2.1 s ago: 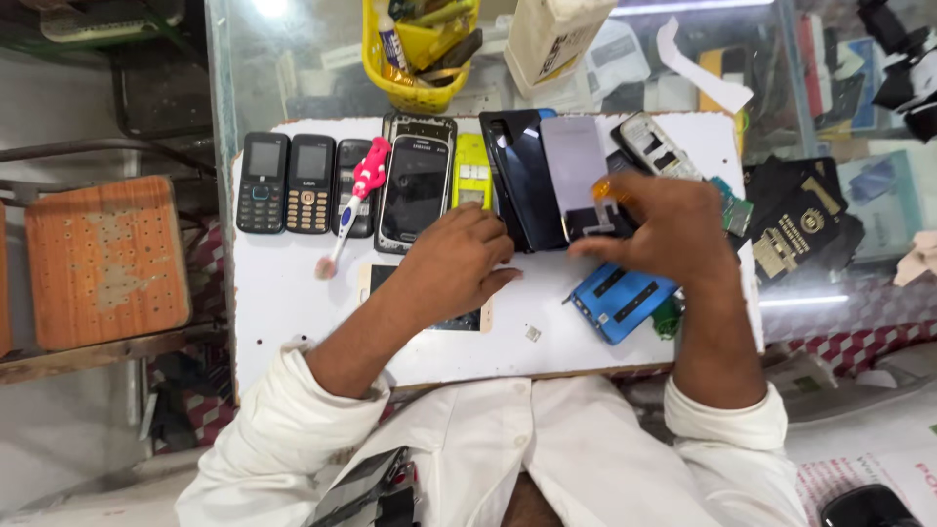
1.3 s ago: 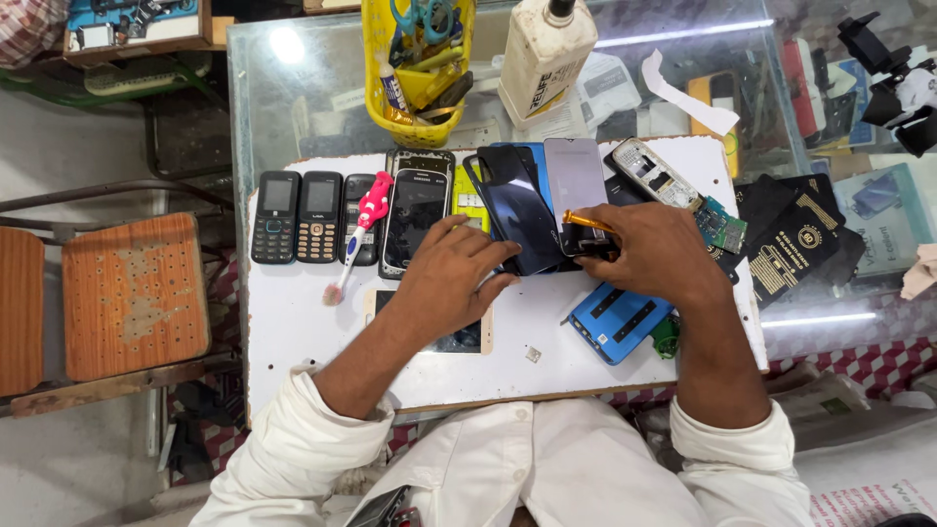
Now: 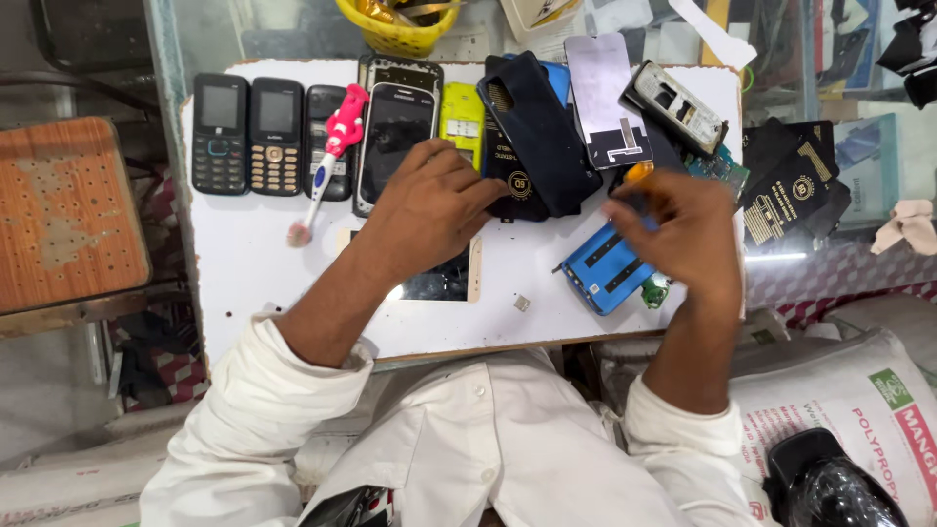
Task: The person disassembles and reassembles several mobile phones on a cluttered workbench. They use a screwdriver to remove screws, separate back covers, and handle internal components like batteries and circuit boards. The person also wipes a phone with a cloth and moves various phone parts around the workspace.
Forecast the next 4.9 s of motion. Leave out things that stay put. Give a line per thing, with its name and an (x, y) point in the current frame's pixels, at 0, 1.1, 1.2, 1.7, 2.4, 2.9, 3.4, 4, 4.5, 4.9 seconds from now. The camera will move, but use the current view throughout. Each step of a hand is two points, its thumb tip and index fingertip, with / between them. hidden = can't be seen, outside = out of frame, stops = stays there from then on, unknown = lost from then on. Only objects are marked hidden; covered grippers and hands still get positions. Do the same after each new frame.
orange screwdriver: (638, 181) (507, 260) (491, 274) (488, 331) (531, 211) (474, 234) stops
black screen protector with gold print: (509, 173) (504, 169) (515, 172) (530, 150) stops
black keypad phone frame: hidden hidden hidden (462, 282) (398, 166) (253, 82) (378, 116) (448, 136) (443, 132) (411, 119)
small black battery cover: hidden hidden hidden hidden hidden (615, 192) (639, 193) (623, 167) (556, 171) (640, 168)
small black battery cover: hidden hidden hidden hidden hidden hidden hidden (600, 124) (528, 136) (471, 144)
left hand: (492, 221)/(503, 190) (438, 184)/(450, 173) (439, 184)/(453, 173) (434, 198)/(457, 182) (451, 182)/(420, 152) (321, 103)/(286, 46) (421, 152)/(409, 107) (472, 195)/(474, 132) (480, 178)/(471, 140) (439, 153)/(406, 109)
right hand: (604, 208)/(624, 188) (494, 277)/(507, 235) (489, 289)/(493, 248) (477, 356)/(473, 306) (538, 243)/(534, 217) (578, 204)/(620, 172) (644, 206)/(649, 178) (657, 197)/(661, 183) (571, 209)/(604, 177) (643, 196)/(649, 169)

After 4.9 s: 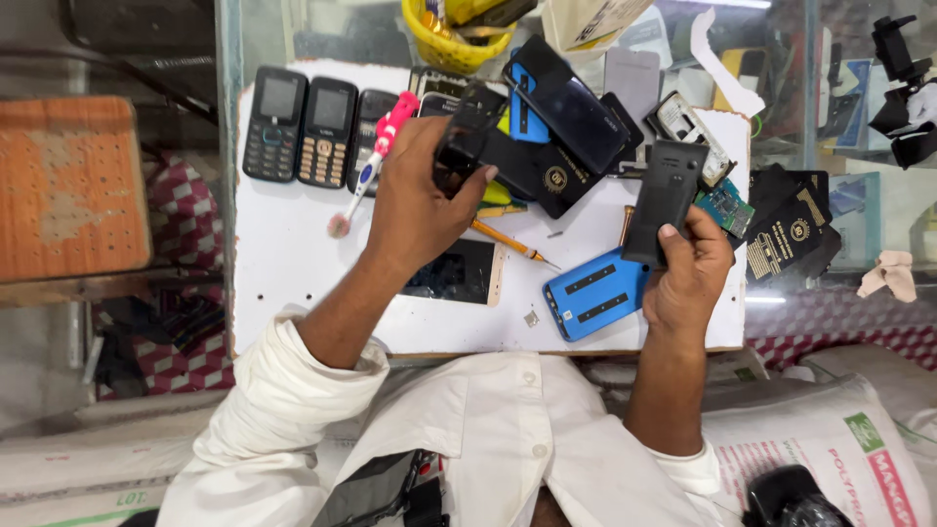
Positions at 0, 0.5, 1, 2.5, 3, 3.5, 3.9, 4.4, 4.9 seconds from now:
black keypad phone frame: (468, 139) (446, 147) (474, 163) (454, 201) (458, 199) (461, 201) (463, 219) (481, 235) (500, 245)
small black battery cover: (663, 202) (623, 186) (486, 161) (474, 201) (478, 201) (483, 203) (485, 220) (504, 239) (515, 248)
left hand: (490, 171)/(466, 130) (455, 163)/(479, 120) (471, 184)/(513, 127) (465, 191)/(479, 139) (455, 187)/(482, 151) (426, 154)/(442, 141) (446, 174)/(453, 164) (467, 195)/(474, 188) (507, 219)/(511, 211)
right hand: (665, 227)/(672, 204) (645, 215)/(637, 162) (478, 222)/(493, 149) (460, 266)/(487, 201) (504, 246)/(501, 223) (505, 261)/(499, 237) (520, 267)/(519, 247) (547, 261)/(546, 251) (528, 262)/(536, 252)

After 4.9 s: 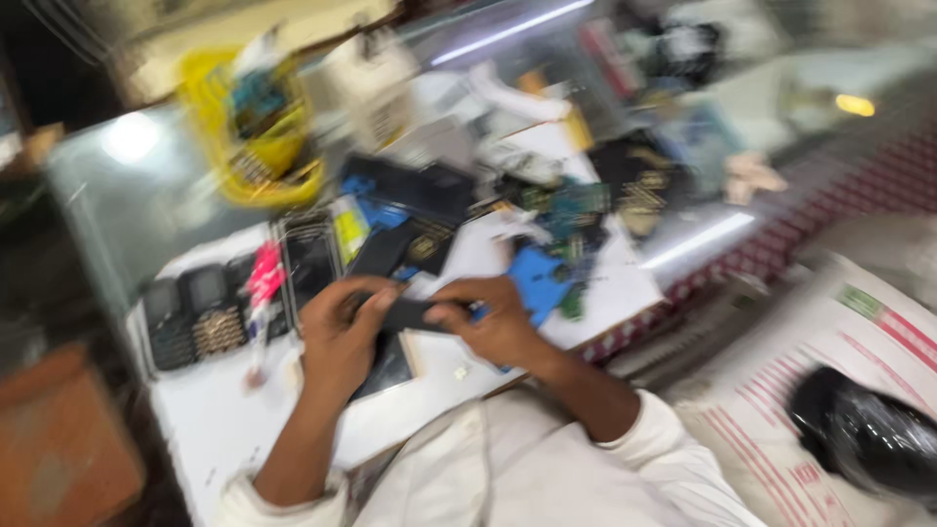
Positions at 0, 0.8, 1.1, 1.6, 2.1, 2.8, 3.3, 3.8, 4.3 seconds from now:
glossy dark smartphone back cover: (410, 187) (410, 187) (410, 187) (410, 187) (410, 187) (414, 205) (456, 122) (350, 189) (384, 166)
black screen protector with gold print: (430, 242) (430, 242) (430, 242) (430, 242) (430, 242) (447, 181) (494, 157) (407, 194) (348, 179)
black keypad phone frame: (410, 315) (426, 257) (407, 256) (220, 268) (218, 294) stops
small black battery cover: (410, 313) (413, 263) (393, 263) hidden hidden hidden hidden hidden hidden
small black battery cover: (381, 253) (381, 253) (381, 253) (381, 253) (388, 241) (307, 235) (278, 230) (324, 235) (300, 214)
left hand: (386, 295)/(388, 287) (375, 263)/(376, 245) (400, 293)/(380, 225) (253, 273)/(155, 259) (401, 284)/(372, 226) (306, 249)/(292, 233) (306, 237)/(273, 208) (376, 259)/(310, 205) (340, 230)/(303, 204)
right hand: (429, 318)/(434, 306) (444, 279)/(435, 249) (427, 284)/(409, 272) (442, 310)/(427, 287) (449, 257)/(429, 206) (464, 222)/(451, 206) (539, 132)/(541, 117) (428, 135)/(450, 139) (395, 197)/(387, 138)

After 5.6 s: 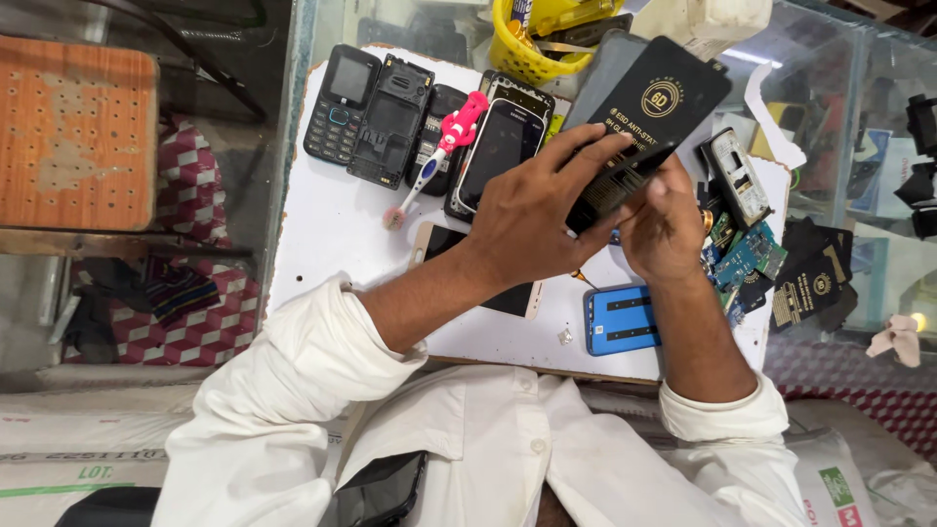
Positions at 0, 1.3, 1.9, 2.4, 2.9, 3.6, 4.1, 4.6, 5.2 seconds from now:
glossy dark smartphone back cover: (603, 85) hidden hidden hidden (696, 176) (692, 213) (693, 196) (745, 190) (721, 192)
black screen protector with gold print: (644, 129) (607, 141) (530, 134) (588, 146) (653, 226) (708, 207) (698, 213) (748, 198) (714, 209)
small black battery cover: hidden (574, 143) (486, 114) (550, 144) (620, 219) (615, 214) (611, 211) (602, 203) (603, 207)
blue smartphone back cover: (691, 172) (691, 172) (668, 173) (724, 217) (667, 303) (699, 264) (689, 228) (696, 207) (692, 211)
left hand: (623, 214)/(620, 139) (586, 171)/(575, 134) (507, 105)/(498, 59) (561, 164)/(572, 117) (620, 240)/(637, 177) (622, 250)/(630, 203) (606, 226)/(616, 198) (592, 193)/(606, 177) (592, 198)/(605, 177)
right hand: (653, 179)/(634, 144) (639, 179)/(636, 142) (611, 232)/(675, 153) (753, 179)/(772, 161) (695, 193)/(677, 180) (814, 186)/(811, 184) (808, 185)/(806, 175) (855, 184)/(860, 179) (806, 180)/(806, 175)

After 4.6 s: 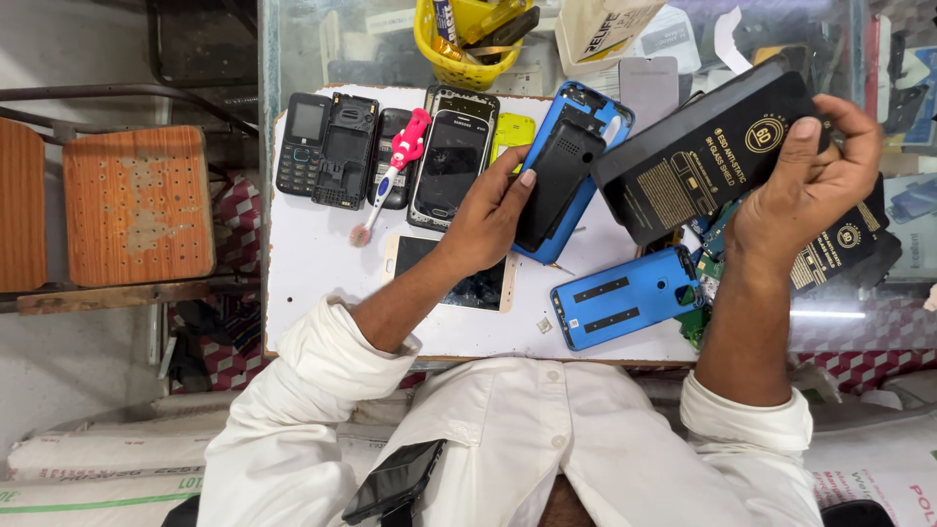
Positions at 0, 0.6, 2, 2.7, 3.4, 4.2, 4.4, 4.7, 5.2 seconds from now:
glossy dark smartphone back cover: (688, 143) (654, 151) (578, 169) (558, 145) (571, 161) (585, 179) (588, 189) (565, 188) (525, 187)
black screen protector with gold print: (706, 151) (668, 169) (617, 268) (606, 283) (652, 262) (637, 224) (611, 219) (600, 205) (498, 117)
small black battery cover: (556, 183) (562, 186) (551, 194) (529, 175) (546, 187) (566, 200) hidden hidden hidden
blue smartphone back cover: (574, 171) (572, 176) (563, 169) (549, 150) (489, 151) (574, 182) (573, 193) (548, 181) (501, 159)
left hand: (532, 175)/(549, 157) (536, 180)/(551, 157) (540, 180)/(551, 156) (533, 168)/(534, 139) (482, 160)/(520, 189) (561, 212)/(561, 173) (575, 239)/(578, 193) (577, 237)/(579, 191) (494, 148)/(483, 109)
right hand: (808, 114)/(817, 108) (745, 121)/(749, 116) (601, 197)/(650, 112) (572, 228)/(575, 223) (639, 177)/(633, 171) (666, 141)/(671, 129) (644, 145)/(654, 135) (649, 143)/(666, 132) (675, 149)/(686, 132)

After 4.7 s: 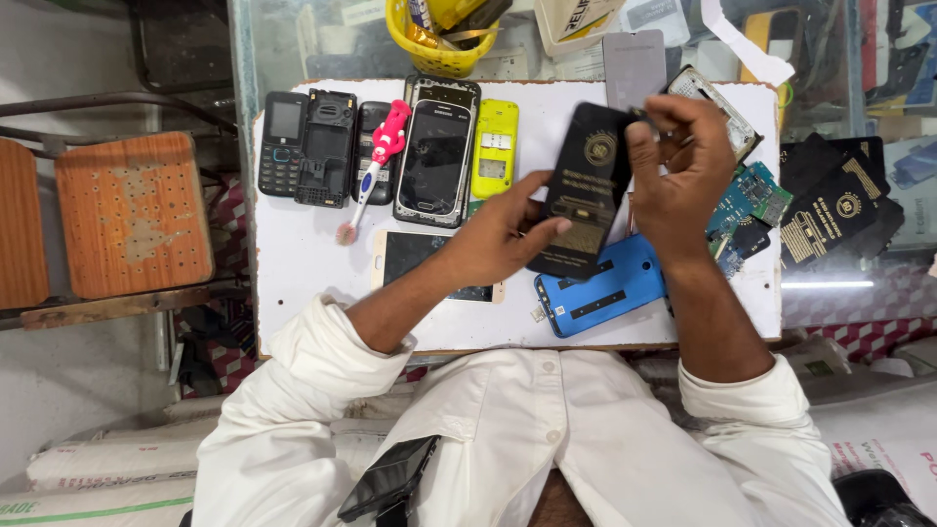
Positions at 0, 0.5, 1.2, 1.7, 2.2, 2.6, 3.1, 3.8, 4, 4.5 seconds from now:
glossy dark smartphone back cover: (552, 174) (510, 175) (447, 177) (412, 160) (380, 147) (440, 117) (432, 129) (430, 130) (437, 133) (496, 168)
black screen protector with gold print: (586, 190) (475, 104) (460, 101) (410, 86) (387, 86) (506, 80) (593, 107) (577, 127) stops
small black battery cover: hidden hidden hidden hidden hidden (450, 151) (431, 152) (429, 158) (438, 163) (476, 201)
blue smartphone back cover: (533, 167) (483, 148) (403, 117) (346, 115) (337, 107) (439, 124) (429, 133) (428, 133) (434, 136) (487, 178)
teal circuit board: (748, 201) (748, 201) (748, 201) (748, 201) (748, 201) (748, 201) (748, 201) (742, 201) (745, 199) (726, 226)
tiny grey metal strip: (567, 215) (567, 215) (588, 206) (667, 173) (489, 153) hidden hidden hidden hidden hidden
left hand: (567, 224)/(567, 176) (475, 137)/(462, 97) (447, 115)/(439, 84) (384, 91)/(395, 68) (377, 95)/(382, 65) (474, 133)/(483, 112) (420, 130)/(480, 117) (436, 140)/(476, 123) (445, 146)/(479, 127) (489, 186)/(498, 156)
right hand: (635, 123)/(652, 109) (664, 127)/(674, 108) (598, 209)/(599, 204) (678, 175)/(686, 166) (510, 157)/(498, 147) (546, 130)/(556, 127) (628, 150)/(633, 121) (748, 203)/(793, 162) (708, 225)/(773, 169) (709, 183)/(755, 126)

